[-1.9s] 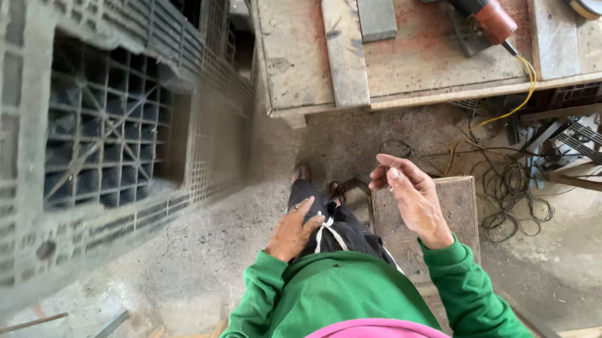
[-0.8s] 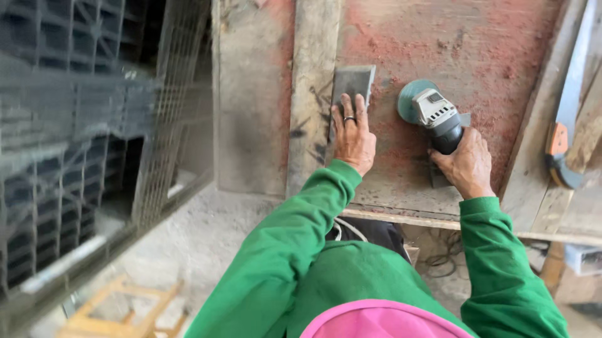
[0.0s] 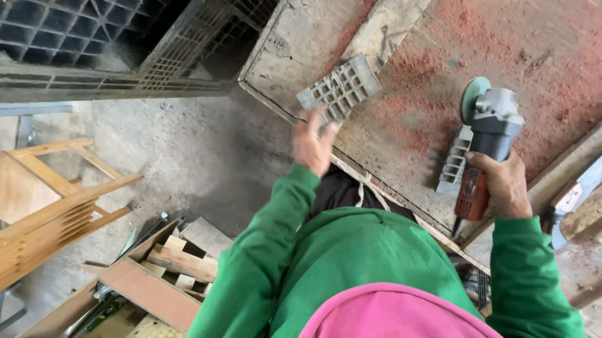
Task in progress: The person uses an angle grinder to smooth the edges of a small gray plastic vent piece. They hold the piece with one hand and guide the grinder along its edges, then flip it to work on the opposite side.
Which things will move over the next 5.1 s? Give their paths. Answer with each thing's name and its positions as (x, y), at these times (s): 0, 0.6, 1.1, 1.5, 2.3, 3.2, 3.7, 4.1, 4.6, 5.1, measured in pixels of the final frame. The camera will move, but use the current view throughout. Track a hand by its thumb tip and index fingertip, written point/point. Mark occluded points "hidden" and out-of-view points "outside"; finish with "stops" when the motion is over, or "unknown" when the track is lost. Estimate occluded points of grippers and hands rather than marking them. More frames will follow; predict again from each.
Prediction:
angle grinder: (489, 148) (519, 129) (444, 158) (403, 163) (405, 159) (406, 157) (402, 161) (403, 162) (402, 163) (402, 154)
gray plastic vent piece with square grid: (340, 91) (362, 108) (356, 110) (356, 122) (352, 134) stops
left hand: (335, 124)/(323, 104) (456, 188)/(482, 172) (347, 139)/(317, 101) (337, 138)/(322, 125) (340, 153)/(340, 147) stops
right hand: (470, 153)/(477, 141) (502, 129)/(493, 131) (420, 177)/(446, 157) (383, 188)/(411, 176) (382, 186)/(409, 171) (382, 186)/(410, 177) (379, 188)/(408, 178) (379, 189)/(407, 179) (379, 189)/(409, 179) (383, 184)/(411, 171)

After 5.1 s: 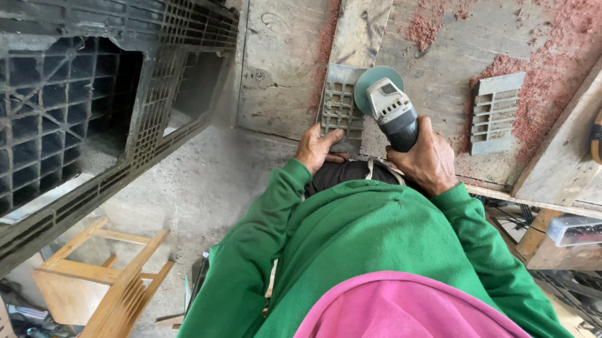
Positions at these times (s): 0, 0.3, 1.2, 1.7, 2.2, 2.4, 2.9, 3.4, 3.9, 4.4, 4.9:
angle grinder: (396, 120) (395, 109) (405, 92) (394, 94) (383, 104) (389, 95) (387, 88) (384, 86) (385, 93) (422, 116) (407, 121)
gray plastic vent piece with square grid: (343, 109) (343, 109) (341, 107) (340, 114) (338, 117) (339, 112) (338, 114) (336, 116) (337, 118) (318, 94) (322, 76)
left hand: (339, 132)/(338, 130) (339, 132)/(338, 129) (336, 132)/(335, 132) (335, 134)/(331, 131) (333, 135)/(334, 134) (334, 138)/(334, 136) (333, 141)/(333, 139) (333, 140)/(335, 137) (332, 141)/(333, 138) (305, 105)/(298, 99) (304, 78)/(299, 75)
right hand: (390, 151)/(415, 127) (388, 142)/(416, 115) (405, 129)/(426, 93) (404, 125)/(419, 89) (402, 129)/(408, 92) (405, 129)/(413, 92) (401, 123)/(410, 87) (401, 119)/(410, 79) (400, 122)/(412, 82) (409, 148)/(435, 123) (397, 149)/(421, 121)

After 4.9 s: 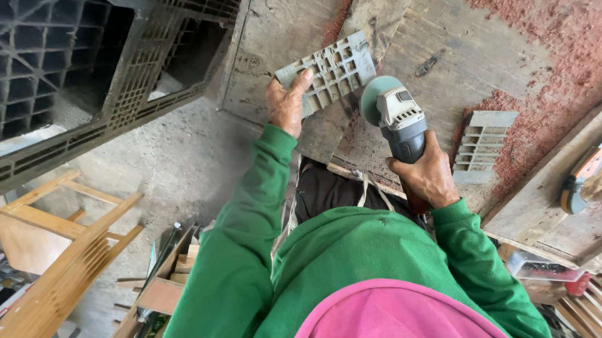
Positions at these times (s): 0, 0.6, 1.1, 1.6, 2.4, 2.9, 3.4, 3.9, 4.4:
angle grinder: (404, 134) (400, 132) (440, 158) (435, 155) (396, 134) (397, 127) (392, 133) stops
gray plastic vent piece with square grid: (327, 73) (340, 73) (339, 69) (340, 73) (342, 77) (335, 77) (334, 79) (341, 75) (337, 79)
left hand: (308, 72)/(304, 67) (325, 70)/(321, 63) (326, 61)/(320, 57) (326, 67)/(317, 49) (333, 72)/(324, 55) (322, 76)/(307, 58) (324, 74)/(311, 58) (328, 73)/(316, 59) (324, 78)/(313, 65)
right hand: (390, 161)/(418, 137) (388, 161)/(412, 141) (464, 169)/(422, 158) (429, 168)/(413, 154) (379, 158)/(406, 146) (380, 155)/(406, 141) (376, 157)/(403, 143) (373, 155)/(400, 145) (372, 155)/(398, 145)

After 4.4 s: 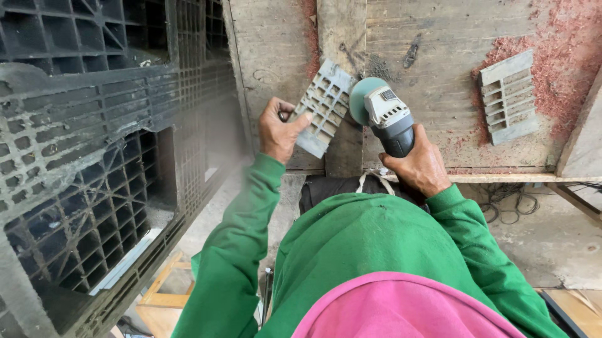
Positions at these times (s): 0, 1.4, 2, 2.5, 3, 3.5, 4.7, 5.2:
angle grinder: (393, 128) (388, 130) (406, 125) (393, 123) stops
left hand: (310, 113)/(297, 108) (315, 96)/(307, 70) (315, 97)/(309, 72) (322, 102)/(315, 76) (321, 99)/(315, 72) (321, 100)/(315, 76) (319, 94)/(313, 71) (321, 94)/(315, 70)

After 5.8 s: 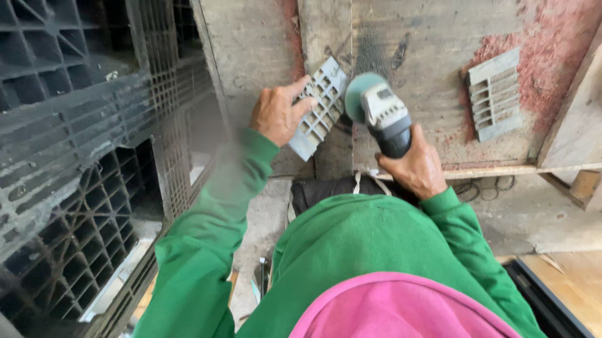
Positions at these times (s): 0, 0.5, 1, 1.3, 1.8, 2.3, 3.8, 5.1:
angle grinder: (388, 126) (391, 124) (387, 134) (385, 138) (389, 129) (389, 119) (389, 140) (385, 123)
gray plastic vent piece with square grid: (315, 107) (315, 111) (314, 114) (314, 115) (317, 119) (318, 112) (315, 110) (309, 103)

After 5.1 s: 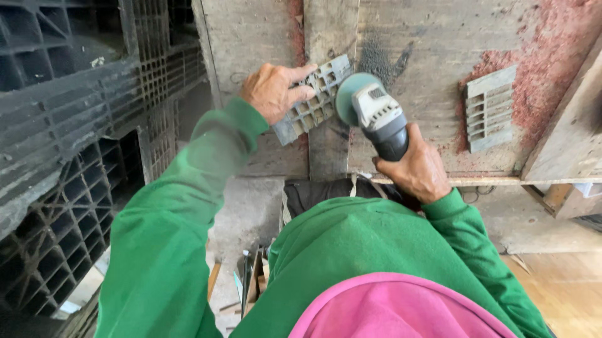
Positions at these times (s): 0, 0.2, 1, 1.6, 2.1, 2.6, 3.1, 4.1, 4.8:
angle grinder: (385, 127) (387, 138) (382, 129) (383, 126) (386, 136) (386, 115) (392, 100) (391, 96) (389, 91)
left hand: (314, 99)/(316, 73) (311, 96)/(311, 73) (314, 98)/(316, 72) (316, 90)/(317, 65) (318, 86)/(319, 61) (316, 88)/(317, 63) (318, 88)/(311, 78) (318, 87)/(309, 77) (318, 88)/(308, 83)
right hand: (379, 166)/(406, 142) (379, 166)/(403, 141) (377, 169)/(402, 149) (379, 165)/(403, 143) (377, 162)/(403, 136) (379, 150)/(406, 125) (388, 141)/(417, 115) (384, 136)/(412, 105) (384, 134)/(412, 104)

